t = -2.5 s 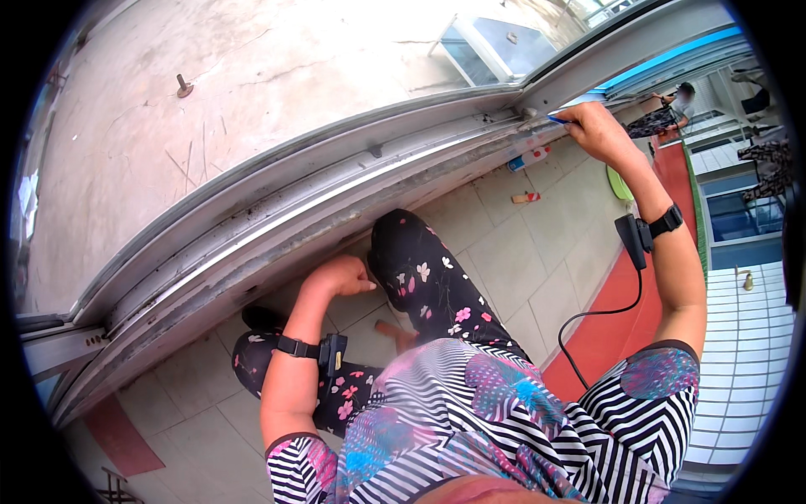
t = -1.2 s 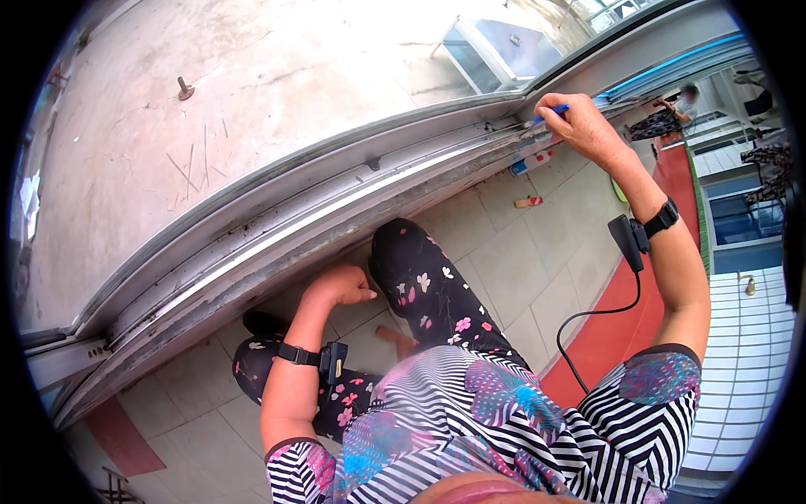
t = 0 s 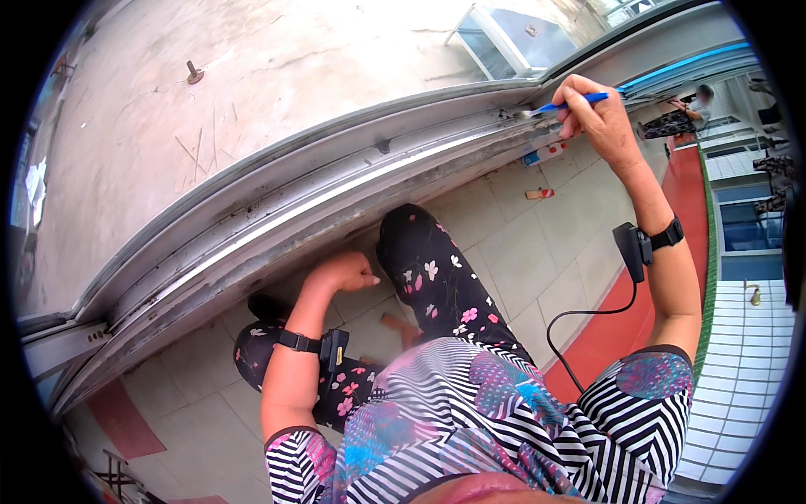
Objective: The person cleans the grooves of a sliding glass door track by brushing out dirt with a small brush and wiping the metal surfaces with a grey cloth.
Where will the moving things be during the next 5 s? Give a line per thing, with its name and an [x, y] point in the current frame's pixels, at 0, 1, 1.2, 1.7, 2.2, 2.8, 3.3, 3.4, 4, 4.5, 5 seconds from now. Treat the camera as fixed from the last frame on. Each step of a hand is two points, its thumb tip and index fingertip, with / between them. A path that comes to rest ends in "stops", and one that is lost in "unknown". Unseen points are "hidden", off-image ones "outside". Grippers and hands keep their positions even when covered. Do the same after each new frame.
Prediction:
blue and white toothbrush: [562, 106] [554, 145] [576, 165] [483, 224] [611, 199] [539, 129] [520, 107] [513, 109] [452, 165] [399, 145] [354, 164]
grey cloth: hidden [344, 313] [345, 317] [434, 312] [513, 204] [500, 140] [485, 138] [481, 141] [378, 177] [343, 200] [265, 222]
left hand: [377, 282]/[362, 280] [351, 295]/[355, 282] [351, 302]/[360, 281] [428, 376]/[479, 305] [367, 263]/[366, 248] [474, 182]/[480, 140] [469, 163]/[475, 125] [457, 163]/[460, 126] [331, 190]/[336, 167] [259, 204]/[255, 195] [103, 255]/[111, 245]
right hand: [566, 92]/[561, 105] [561, 146]/[553, 144] [587, 171]/[575, 169] [442, 265]/[420, 245] [612, 158]/[598, 155] [536, 125]/[540, 102] [516, 106]/[515, 108] [509, 107]/[508, 111] [399, 148]/[405, 150] [376, 152]/[378, 138] [341, 178]/[330, 152]

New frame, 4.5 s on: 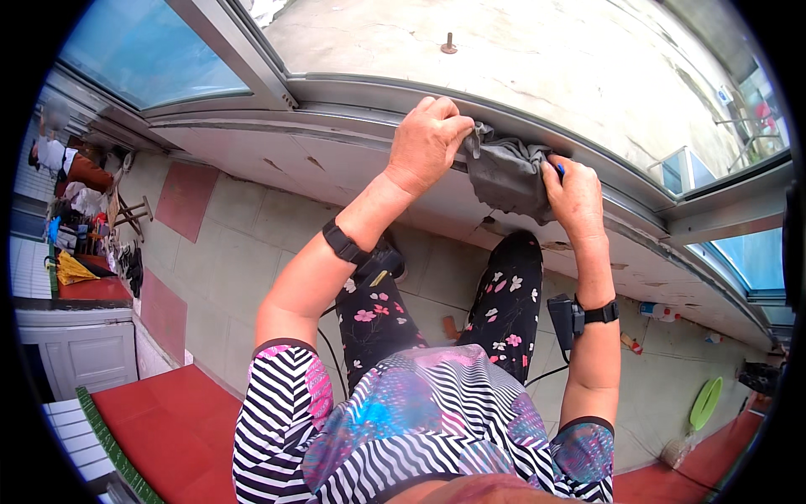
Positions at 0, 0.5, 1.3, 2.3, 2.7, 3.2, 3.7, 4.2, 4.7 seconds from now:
blue and white toothbrush: [560, 173] [528, 161] [490, 169] [570, 200] [615, 218] [629, 237] [573, 207] [536, 200] [559, 201]
grey cloth: [509, 174] [456, 147] [397, 142] [509, 169] [578, 196] [569, 196] [528, 181] [498, 146] [497, 168]
left hand: [466, 131]/[467, 125] [345, 75]/[355, 76] [338, 112]/[316, 105] [498, 137]/[468, 148] [583, 172]/[553, 168] [544, 162]/[530, 158] [522, 167]/[520, 153] [487, 152]/[482, 140] [474, 155]/[478, 127]
right hand: [545, 164]/[551, 162] [516, 162]/[519, 145] [451, 153]/[442, 115] [543, 179]/[548, 162] [597, 196]/[604, 187] [607, 195]/[616, 199] [543, 174]/[550, 177] [505, 170]/[511, 167] [528, 173]/[531, 163]

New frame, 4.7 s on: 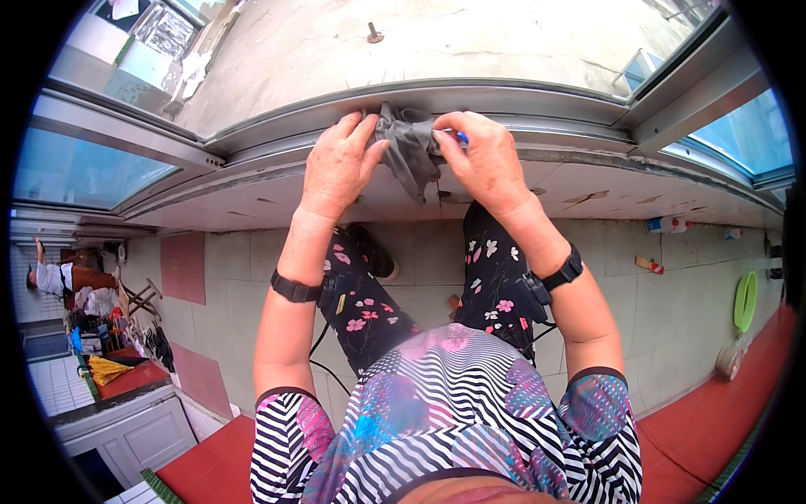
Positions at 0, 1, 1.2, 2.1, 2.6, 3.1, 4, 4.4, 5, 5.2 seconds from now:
blue and white toothbrush: [485, 154] [611, 127] [638, 137] [498, 130] [437, 137] [464, 171] [543, 172] [661, 275] [656, 321] [658, 321]
grey cloth: [408, 147] [533, 141] [566, 144] [474, 135] [388, 144] [379, 141] [507, 116] [643, 239] [641, 285] [637, 281]
left hand: [383, 143]/[375, 115] [502, 130]/[489, 116] [532, 140]/[520, 122] [463, 129]/[461, 119] [360, 122]/[358, 117] [362, 139]/[340, 124] [499, 118]/[490, 112] [615, 234]/[618, 207] [512, 210]/[513, 207] [524, 217]/[526, 213]
right hand: [439, 139]/[441, 127] [598, 118]/[600, 124] [624, 124]/[626, 128] [486, 124]/[486, 114] [412, 131]/[411, 117] [407, 157]/[412, 118] [516, 133]/[512, 110] [656, 245]/[654, 243] [665, 291]/[664, 293] [659, 283]/[658, 286]

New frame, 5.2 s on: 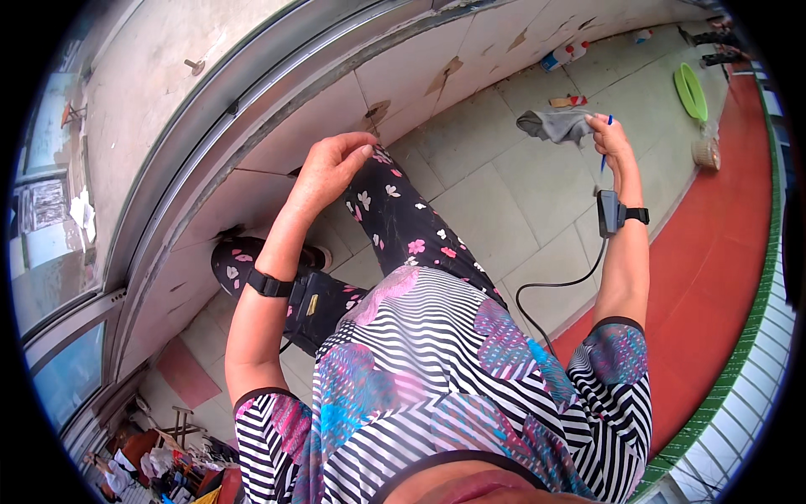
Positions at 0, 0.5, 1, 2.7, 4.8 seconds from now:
blue and white toothbrush: [604, 154] [600, 126] [515, 25] [366, 34] [194, 214]
grey cloth: [555, 126] [545, 97] [334, 67] [268, 84] [161, 210]
left hand: [367, 148]/[371, 141] [411, 131]/[414, 117] [238, 119]/[236, 102] [258, 126]/[230, 121] [156, 236]/[147, 236]
right hand: [581, 116]/[583, 119] [580, 76]/[571, 75] outside [356, 27]/[383, 28] [193, 231]/[205, 222]

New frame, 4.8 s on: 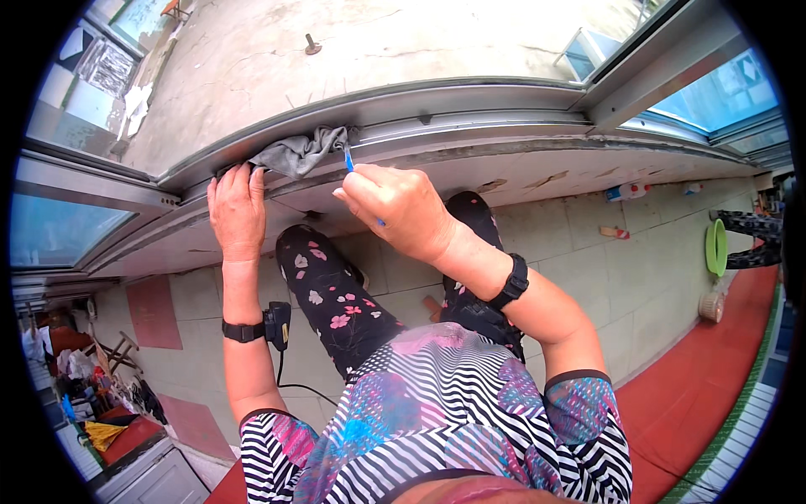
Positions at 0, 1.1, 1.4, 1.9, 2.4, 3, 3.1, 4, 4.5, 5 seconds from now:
blue and white toothbrush: [356, 180] [352, 159] [340, 173] [343, 169] [387, 166] [496, 155] [496, 156] [340, 170] [422, 159] [525, 161]
grey cloth: [298, 152] [297, 152] [304, 151] [305, 149] [348, 137] [443, 117] [439, 117] [259, 167] [341, 141] [464, 123]
left hand: [261, 170]/[245, 164] [286, 166]/[272, 164] [286, 164]/[272, 164] [287, 160]/[277, 164] [333, 144]/[318, 151] [415, 121]/[406, 121] [406, 122]/[398, 118] [225, 182]/[210, 179] [326, 149]/[304, 157] [442, 134]/[423, 132]
right hand: [343, 194]/[365, 194] [361, 177]/[351, 157] [352, 194]/[340, 175] [357, 187]/[342, 170] [399, 179]/[385, 164] [501, 169]/[493, 147] [501, 169]/[494, 147] [361, 184]/[341, 167] [436, 173]/[423, 154] [531, 177]/[525, 156]

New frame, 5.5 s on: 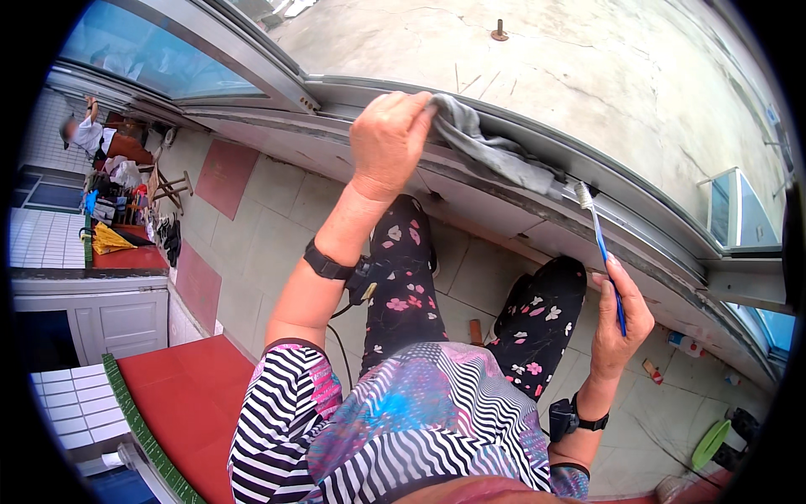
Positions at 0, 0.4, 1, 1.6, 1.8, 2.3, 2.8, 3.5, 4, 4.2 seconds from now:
blue and white toothbrush: [604, 255] [579, 245] [609, 252] [654, 283] [654, 290] [667, 300] [675, 272] [365, 122] [353, 119] [362, 119]
grey cloth: [489, 146] [417, 131] [512, 163] [622, 220] [631, 227] [652, 242] [594, 284] [508, 288] stops
left hand: [431, 108]/[428, 98] [370, 119]/[366, 105] [481, 145]/[464, 146] [604, 217]/[592, 213] [619, 226]/[607, 220] [646, 246]/[635, 237] [591, 263]/[591, 260] [523, 278]/[523, 273] [525, 281]/[524, 274] [519, 286]/[519, 277]
right hand: [604, 283]/[610, 261] [580, 271]/[585, 251] [609, 278]/[614, 256] [656, 309]/[661, 287] [657, 311]/[661, 292] [670, 323]/[674, 305] [680, 337]/[690, 298] [380, 142]/[363, 126] [367, 127]/[354, 120] [377, 127]/[366, 120]

